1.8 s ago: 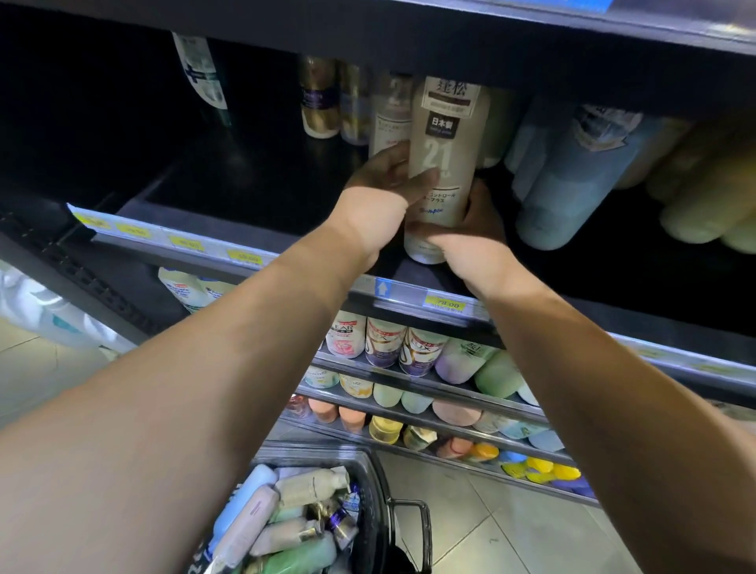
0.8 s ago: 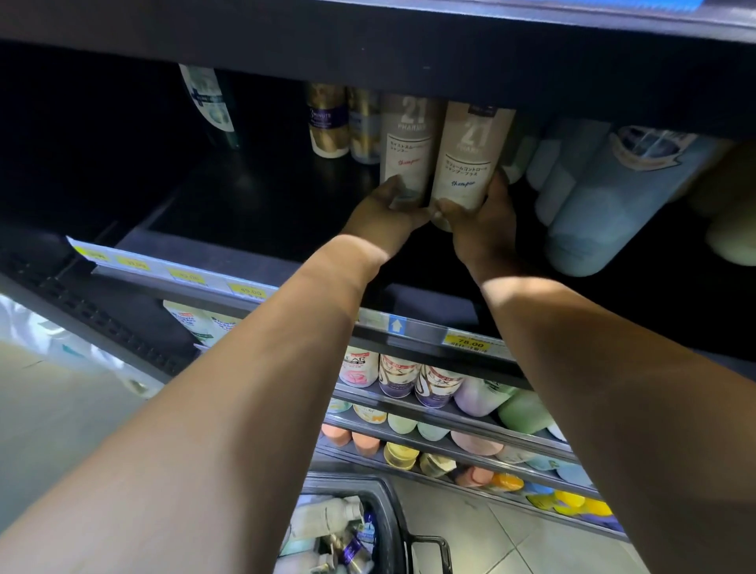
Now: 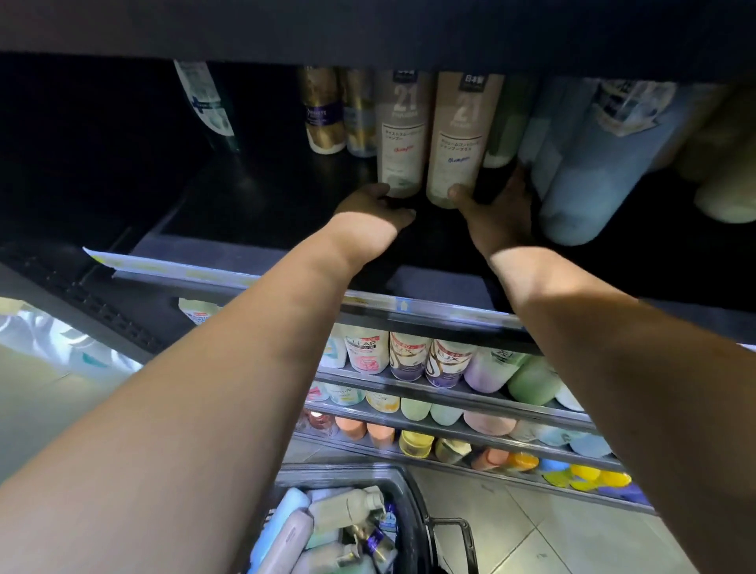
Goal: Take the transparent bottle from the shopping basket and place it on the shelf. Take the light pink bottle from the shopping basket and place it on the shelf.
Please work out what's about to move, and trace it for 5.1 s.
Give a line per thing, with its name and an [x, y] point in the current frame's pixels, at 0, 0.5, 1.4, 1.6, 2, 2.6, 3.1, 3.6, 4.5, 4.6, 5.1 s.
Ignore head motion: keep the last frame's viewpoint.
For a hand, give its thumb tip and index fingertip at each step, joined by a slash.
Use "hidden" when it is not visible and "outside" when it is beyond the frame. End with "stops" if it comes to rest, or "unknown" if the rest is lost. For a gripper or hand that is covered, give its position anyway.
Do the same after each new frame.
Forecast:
light pink pump bottle: [287, 542] [287, 542] [287, 542] [287, 542] [280, 560] [300, 571] outside outside outside outside outside
light pink pump bottle: [324, 559] [324, 559] [324, 559] [324, 559] [324, 559] [324, 559] [324, 559] [324, 559] [302, 542] [303, 538] [304, 555]
left hand: [413, 211]/[392, 188] [345, 299]/[337, 258] outside outside outside outside [278, 571]/[274, 570] outside [265, 568]/[266, 565] [265, 567]/[267, 563] outside
right hand: [455, 186]/[523, 160] [399, 301]/[445, 266] outside/[291, 530] outside/[284, 534] [292, 560]/[277, 541] outside outside [307, 540]/[332, 558] [286, 553]/[309, 534] [285, 551]/[304, 533] [294, 548]/[301, 540]

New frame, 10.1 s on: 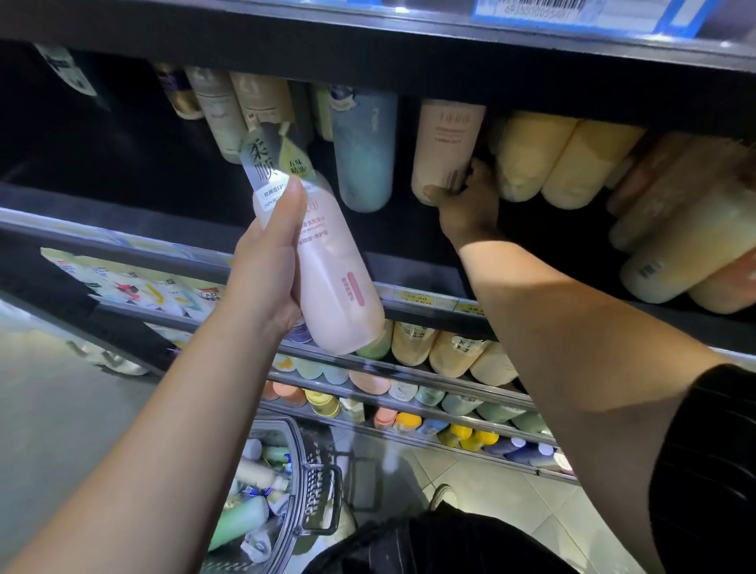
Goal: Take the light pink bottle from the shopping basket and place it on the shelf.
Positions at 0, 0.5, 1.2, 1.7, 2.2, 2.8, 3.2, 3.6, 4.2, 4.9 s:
light pink pump bottle: [321, 249] [316, 247] [328, 249] [358, 221] [420, 206] [467, 166] [474, 154] [474, 143] [484, 138] [479, 129]
light pink pump bottle: [446, 149] [438, 134] [430, 132] stops
left hand: [295, 178]/[315, 196] [294, 177]/[313, 191] [320, 175]/[335, 194] [333, 159]/[344, 171] [414, 183]/[408, 187] [483, 169]/[451, 128] [437, 183]/[435, 187] [431, 178]/[438, 178] [447, 161]/[454, 176] [410, 136]/[427, 154]
right hand: [421, 186]/[456, 161] [419, 167]/[453, 143] [420, 163]/[441, 146] [410, 203]/[423, 185] [444, 260]/[468, 197] [443, 218]/[475, 185] [448, 199]/[484, 177] [463, 188]/[477, 190] [469, 181]/[467, 181] [465, 191]/[457, 174]

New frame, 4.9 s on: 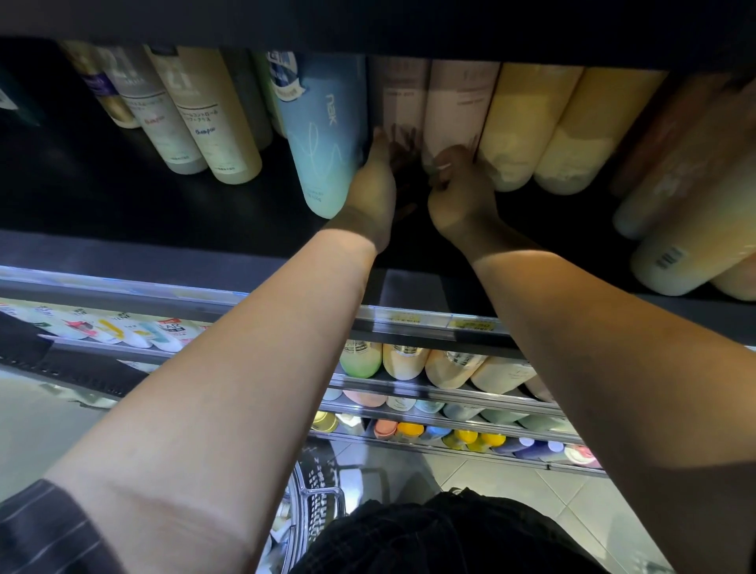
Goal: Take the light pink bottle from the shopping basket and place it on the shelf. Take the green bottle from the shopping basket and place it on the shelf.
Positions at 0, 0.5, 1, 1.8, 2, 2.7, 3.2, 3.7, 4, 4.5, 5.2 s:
green pump bottle: [239, 553] [239, 553] [239, 553] [239, 553] [239, 553] [239, 553] [239, 553] [239, 553] [236, 560] [193, 548] outside
left hand: [380, 127]/[402, 147] [379, 127]/[403, 149] [389, 140]/[395, 167] [157, 540]/[121, 470] outside outside outside outside outside [145, 573]/[141, 569] outside/[105, 572]
right hand: [449, 185]/[439, 166] [431, 188]/[428, 147] [431, 223]/[433, 179] [255, 442]/[270, 349] outside/[154, 488] outside/[145, 555] outside/[193, 556] outside/[221, 544] [243, 573]/[234, 536] outside/[187, 561] outside

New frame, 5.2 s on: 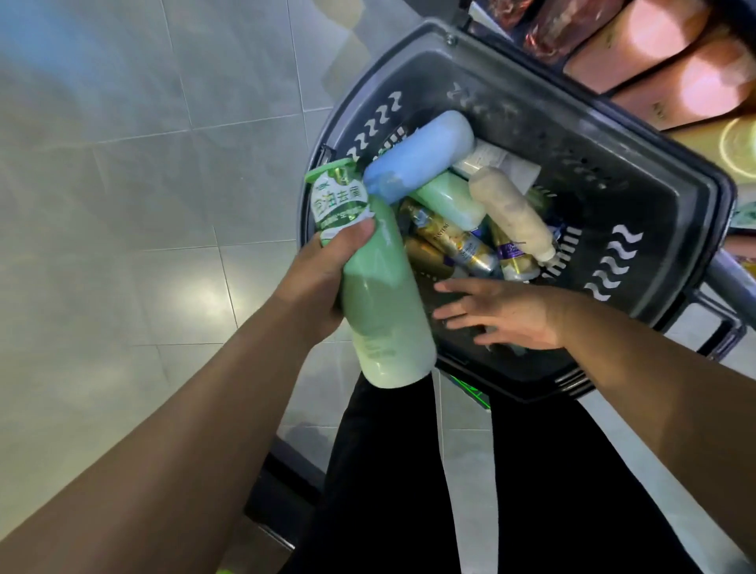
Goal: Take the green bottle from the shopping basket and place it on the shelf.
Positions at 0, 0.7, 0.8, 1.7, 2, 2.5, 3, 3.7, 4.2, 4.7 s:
green pump bottle: [378, 284] [297, 280] [298, 277] [334, 231] [389, 221] hidden hidden hidden hidden hidden
green pump bottle: [367, 229] [364, 229] [360, 229] [455, 218] [606, 191] hidden hidden hidden hidden hidden
left hand: [378, 224]/[386, 222] [293, 235]/[284, 231] [293, 233]/[283, 230] [357, 185]/[332, 171] [443, 138]/[412, 124] unknown
right hand: [455, 316]/[429, 294] [385, 253]/[352, 220] [379, 249]/[353, 220] [447, 236]/[477, 183] [670, 128]/[635, 97] unknown

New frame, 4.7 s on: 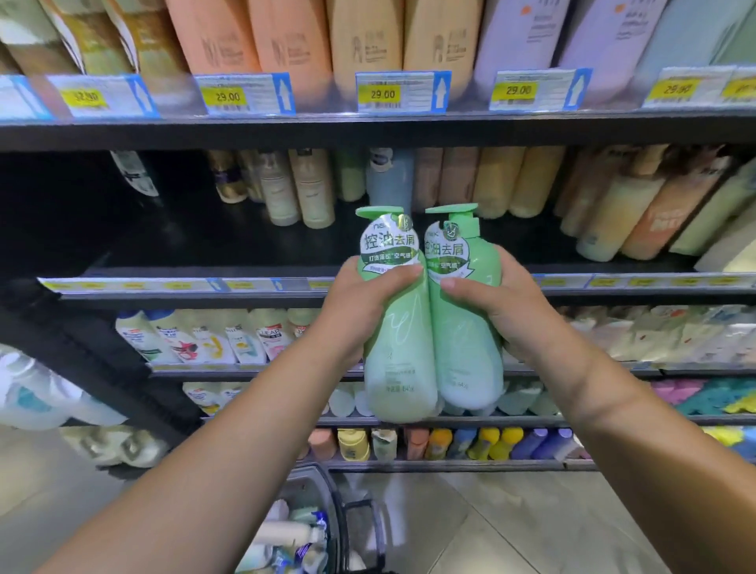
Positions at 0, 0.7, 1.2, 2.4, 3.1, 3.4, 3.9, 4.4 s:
green pump bottle: [397, 322] [263, 276] [261, 276] [268, 271] [258, 275] [256, 275] [264, 253] [277, 225]
green pump bottle: [464, 312] [313, 218] [340, 211] [355, 201] [352, 192] [351, 187] [348, 187] [341, 183]
left hand: [412, 268]/[402, 258] [257, 229]/[258, 232] [254, 232]/[252, 236] [264, 231]/[261, 229] [259, 234]/[256, 234] [259, 235]/[254, 233] [259, 217]/[252, 215] [270, 190]/[255, 195]
right hand: [434, 287]/[445, 246] [295, 249]/[295, 173] [310, 208]/[340, 200] [332, 235]/[373, 232] [348, 220]/[350, 230] [345, 223]/[348, 217] [343, 227]/[350, 207] [340, 208]/[333, 205]

